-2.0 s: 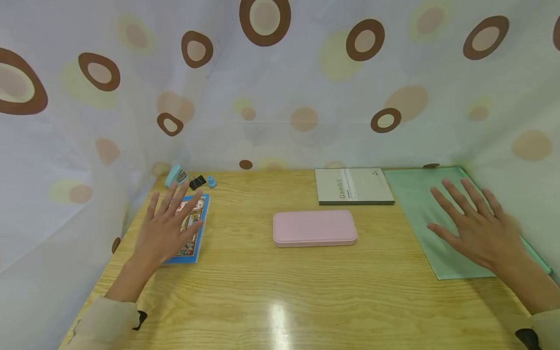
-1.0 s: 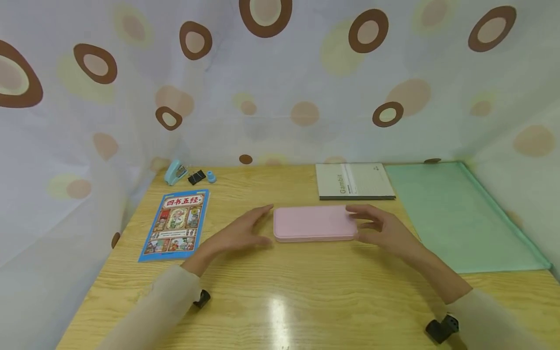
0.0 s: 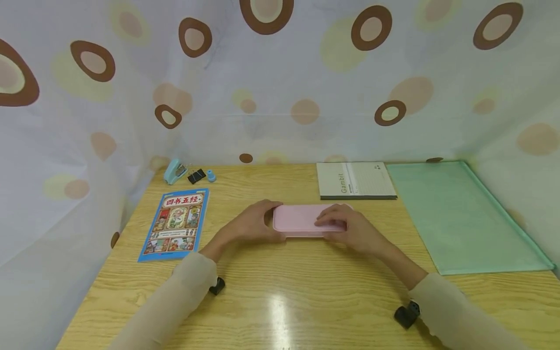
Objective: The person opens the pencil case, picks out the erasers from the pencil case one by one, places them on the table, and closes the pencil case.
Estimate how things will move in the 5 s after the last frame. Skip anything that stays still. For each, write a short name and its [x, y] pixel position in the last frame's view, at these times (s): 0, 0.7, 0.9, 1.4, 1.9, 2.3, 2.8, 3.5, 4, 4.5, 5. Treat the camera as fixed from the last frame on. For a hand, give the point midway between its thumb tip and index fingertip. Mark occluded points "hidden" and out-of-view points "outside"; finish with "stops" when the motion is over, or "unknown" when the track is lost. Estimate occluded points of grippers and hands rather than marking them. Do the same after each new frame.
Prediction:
right hand: [324, 228] [323, 223] [323, 222] [324, 220] [325, 218] [326, 204] [337, 198] [353, 180] [355, 185] stops

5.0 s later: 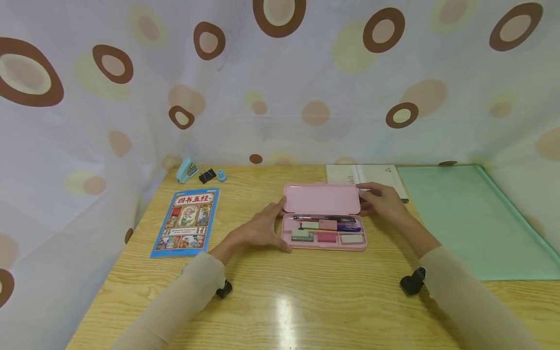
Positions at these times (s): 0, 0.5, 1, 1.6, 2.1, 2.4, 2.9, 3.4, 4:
dusty pink eraser: [328, 225] [328, 225] [328, 225] [328, 225] [328, 222] [327, 222] [334, 220] [360, 209] [380, 210]
right hand: [362, 189] [371, 199] [348, 211] [336, 220] [334, 221] [332, 221] [338, 215] [367, 204] [385, 203]

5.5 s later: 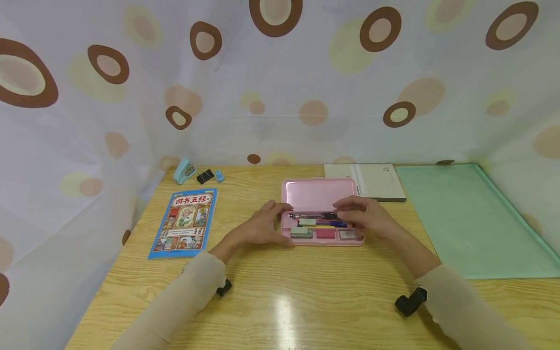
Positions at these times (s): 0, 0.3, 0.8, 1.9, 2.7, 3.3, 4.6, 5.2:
small pale green eraser: [307, 222] [307, 222] [307, 222] [315, 217] [387, 198] [395, 210] stops
right hand: [341, 209] [324, 216] [318, 220] [324, 215] [395, 197] [401, 205] [312, 224] [307, 229]

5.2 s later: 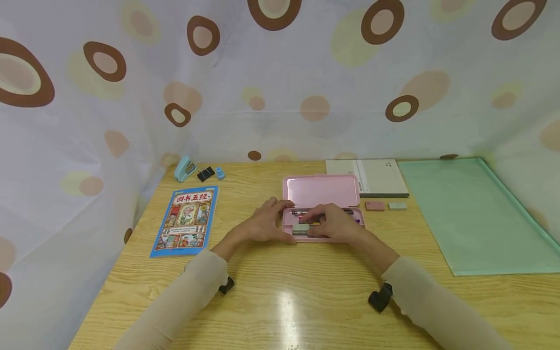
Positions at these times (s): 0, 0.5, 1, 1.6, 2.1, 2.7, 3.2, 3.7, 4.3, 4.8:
pale green eraser: [301, 227] [302, 229] [320, 219] [365, 211] [379, 216] [377, 218] hidden hidden [377, 219] [377, 219]
right hand: [309, 227] [311, 226] [328, 218] [370, 209] [385, 214] [385, 214] [371, 214] [358, 222] [326, 227] [317, 228]

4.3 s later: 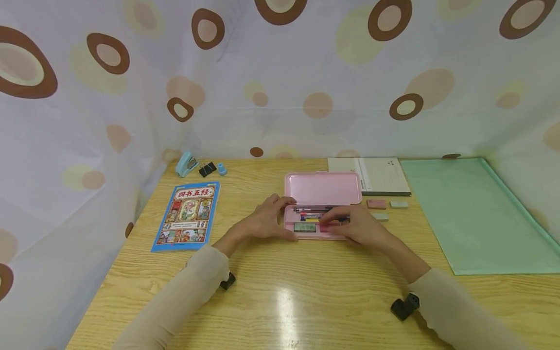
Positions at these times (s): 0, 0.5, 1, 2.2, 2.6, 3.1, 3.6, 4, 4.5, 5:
green patterned eraser: [304, 227] [302, 228] [301, 229] [311, 228] [345, 222] [399, 216] [405, 217] stops
right hand: [328, 224] [319, 226] [312, 226] [323, 221] [355, 214] [406, 208] [414, 209] [413, 206] [382, 210] [346, 226]

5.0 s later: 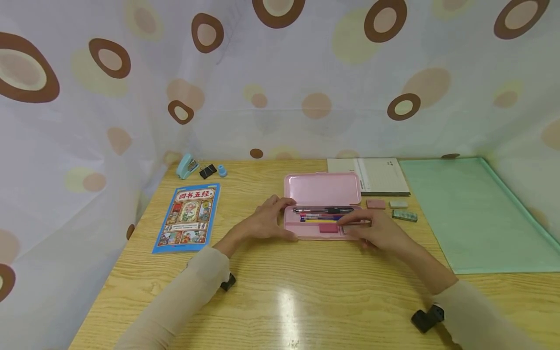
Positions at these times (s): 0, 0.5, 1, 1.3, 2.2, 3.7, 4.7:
bright pink-red eraser: [328, 227] [327, 229] [326, 231] [327, 231] [328, 231] [385, 230] [381, 227]
right hand: [345, 226] [336, 230] [335, 227] [336, 227] [334, 228] [391, 223] [388, 217]

